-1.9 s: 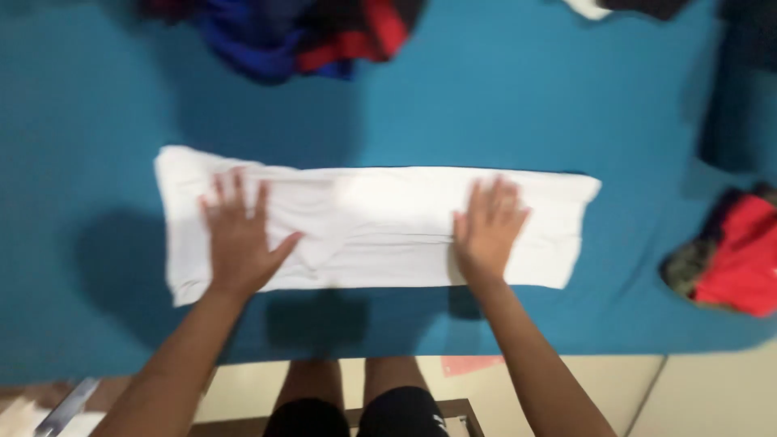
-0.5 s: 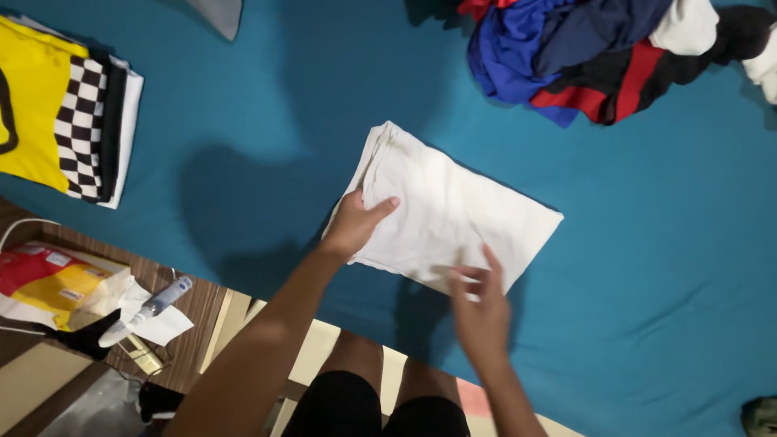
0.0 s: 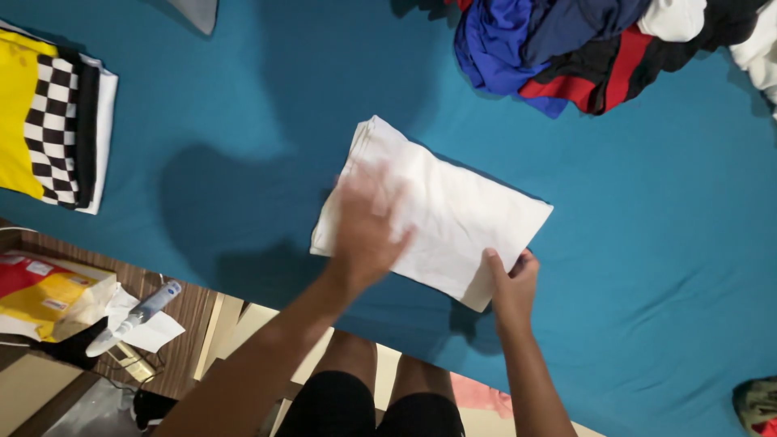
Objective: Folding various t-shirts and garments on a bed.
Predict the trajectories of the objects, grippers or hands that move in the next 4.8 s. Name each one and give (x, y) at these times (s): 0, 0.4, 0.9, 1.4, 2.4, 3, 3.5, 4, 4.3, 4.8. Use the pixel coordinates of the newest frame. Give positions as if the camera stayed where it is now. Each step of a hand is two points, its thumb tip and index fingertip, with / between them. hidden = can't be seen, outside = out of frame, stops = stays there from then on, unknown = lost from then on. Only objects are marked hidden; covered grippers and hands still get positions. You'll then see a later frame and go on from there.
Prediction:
white t-shirt with pink label: (431, 215) (441, 231) (398, 204) (397, 188) (456, 229) (397, 225) (105, 161) (75, 139) (105, 177) (105, 177)
left hand: (403, 217)/(385, 173) (439, 229)/(435, 180) (382, 189)/(383, 185) (399, 207)/(390, 156) (379, 210)/(400, 218) (348, 225)/(355, 213) (125, 205)/(141, 198) (155, 181)/(75, 164) (377, 226)/(356, 173) (475, 218)/(491, 145)
right hand: (491, 252)/(513, 248) (471, 272)/(499, 242) (437, 245)/(462, 217) (410, 198)/(433, 158) (461, 292)/(481, 270) (430, 224)/(432, 208) (125, 135)/(122, 98) (173, 147)/(157, 85) (412, 188)/(413, 139) (517, 176)/(542, 141)

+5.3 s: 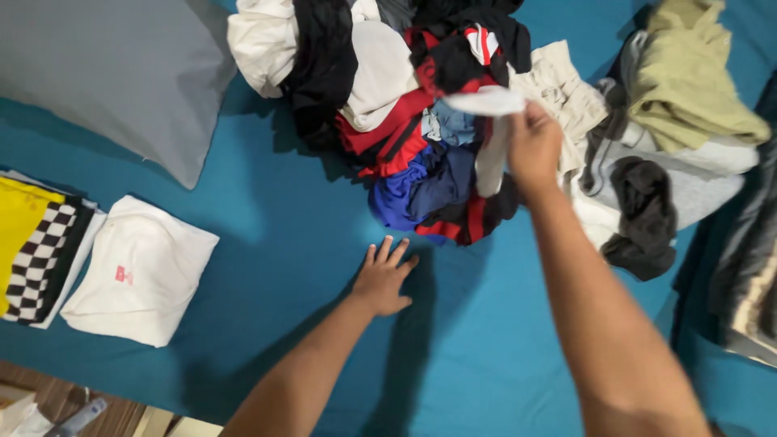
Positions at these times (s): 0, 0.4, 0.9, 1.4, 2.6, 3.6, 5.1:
white and red tank top: (490, 121) hidden hidden hidden hidden (528, 324) (437, 321)
left hand: (408, 303)/(415, 258) (448, 303)/(430, 277) unknown

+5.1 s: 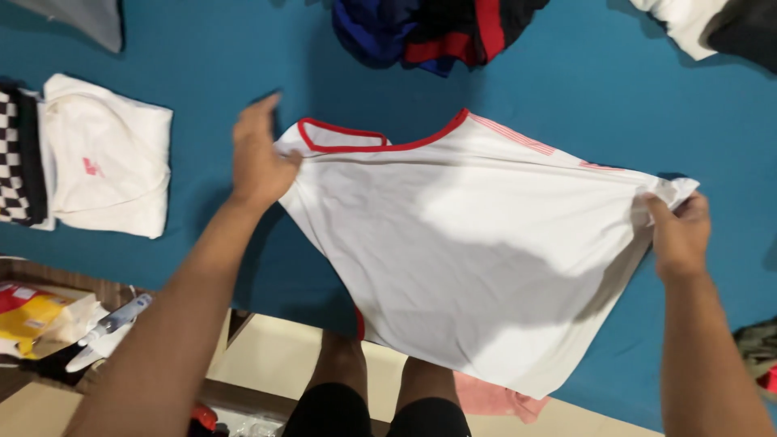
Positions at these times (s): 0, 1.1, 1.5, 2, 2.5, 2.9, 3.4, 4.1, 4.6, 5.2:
white and red tank top: (474, 249) (476, 202) (486, 218) (465, 202) (469, 203) (477, 213) (477, 222) (495, 223) (570, 350) hidden
left hand: (282, 137)/(260, 104) (476, 83)/(456, 61) (485, 77)/(465, 87) (490, 13)/outside (292, 172)/(286, 168) (265, 198)/(275, 187) (279, 177)/(262, 199) (385, 293)/(361, 283) outside unknown
right hand: (654, 191)/(673, 185) (572, 326)/(584, 336) (587, 350)/(594, 359) (586, 352)/(591, 360) (552, 357)/(563, 364) (558, 357)/(569, 367) (580, 347)/(596, 357) (634, 385)/(615, 390) outside unknown

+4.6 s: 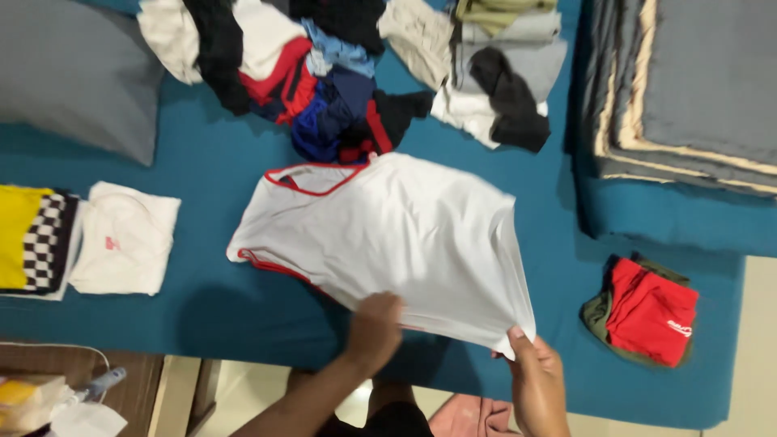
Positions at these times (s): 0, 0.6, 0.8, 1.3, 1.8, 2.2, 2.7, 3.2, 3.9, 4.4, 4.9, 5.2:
white and red tank top: (401, 243) outside outside hidden hidden hidden hidden hidden (500, 38) (401, 184) (406, 251) (383, 217)
right hand: (516, 332)/(497, 335) outside/(539, 387) (543, 394)/(534, 358) outside unknown

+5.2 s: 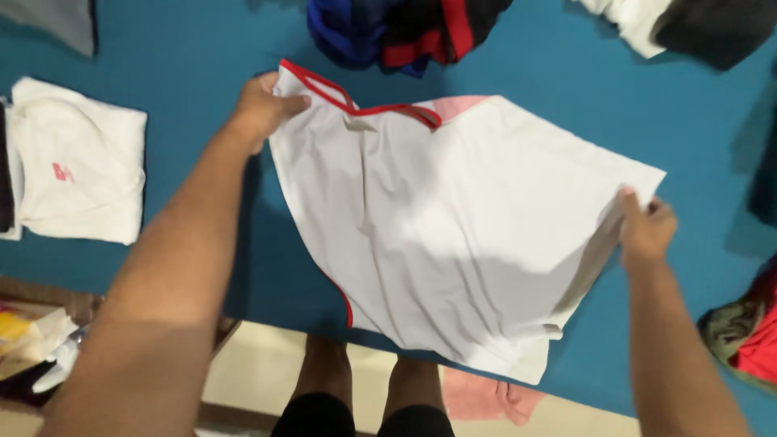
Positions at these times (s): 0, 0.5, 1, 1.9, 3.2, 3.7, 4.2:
white and red tank top: (447, 225) (445, 193) (454, 233) (466, 229) (469, 233) (496, 228) (489, 227)
left hand: (308, 97)/(297, 78) (235, 101)/(271, 111) (240, 152)/(284, 145) (237, 211)/(227, 192) (349, 127)/(353, 112) (512, 116)/(515, 104) (519, 107)/(510, 101)
right hand: (626, 193)/(634, 197) (648, 170)/(650, 177) (523, 365)/(530, 365) (525, 369)/(538, 373) (683, 181)/(704, 189) (675, 166)/(702, 170) (689, 165)/(683, 178)

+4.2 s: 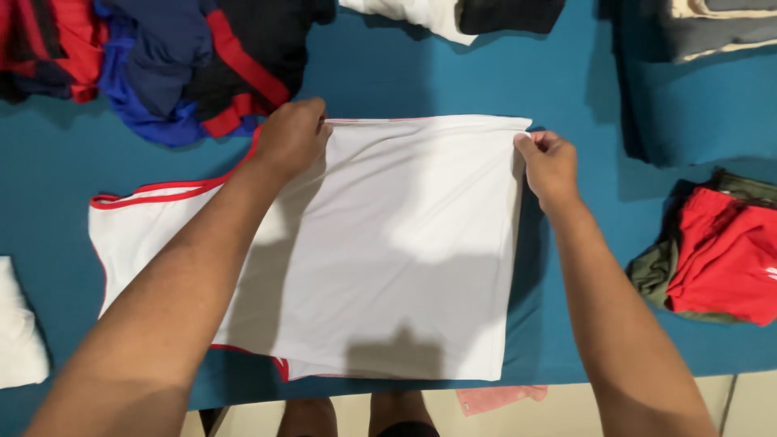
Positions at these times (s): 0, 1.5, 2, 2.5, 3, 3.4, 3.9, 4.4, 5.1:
white and red tank top: (346, 249) (290, 268) (286, 278) (324, 248) (313, 248) (322, 256) (304, 241) (325, 224) (327, 222)
left hand: (329, 128)/(319, 124) (82, 335)/(72, 336) (106, 341)/(96, 338) (153, 346)/(167, 362) (271, 370)/(259, 385) (262, 371)/(266, 378) (237, 295)/(218, 290) (161, 330)/(168, 321) (79, 326)/(86, 321)
right hand: (516, 134)/(520, 146) (367, 294)/(386, 267) (287, 340)/(293, 303) (437, 366)/(461, 351) (461, 383)/(479, 380) (468, 380)/(468, 388) (504, 316)/(512, 315) (473, 319)/(487, 322) (478, 312)/(491, 314)

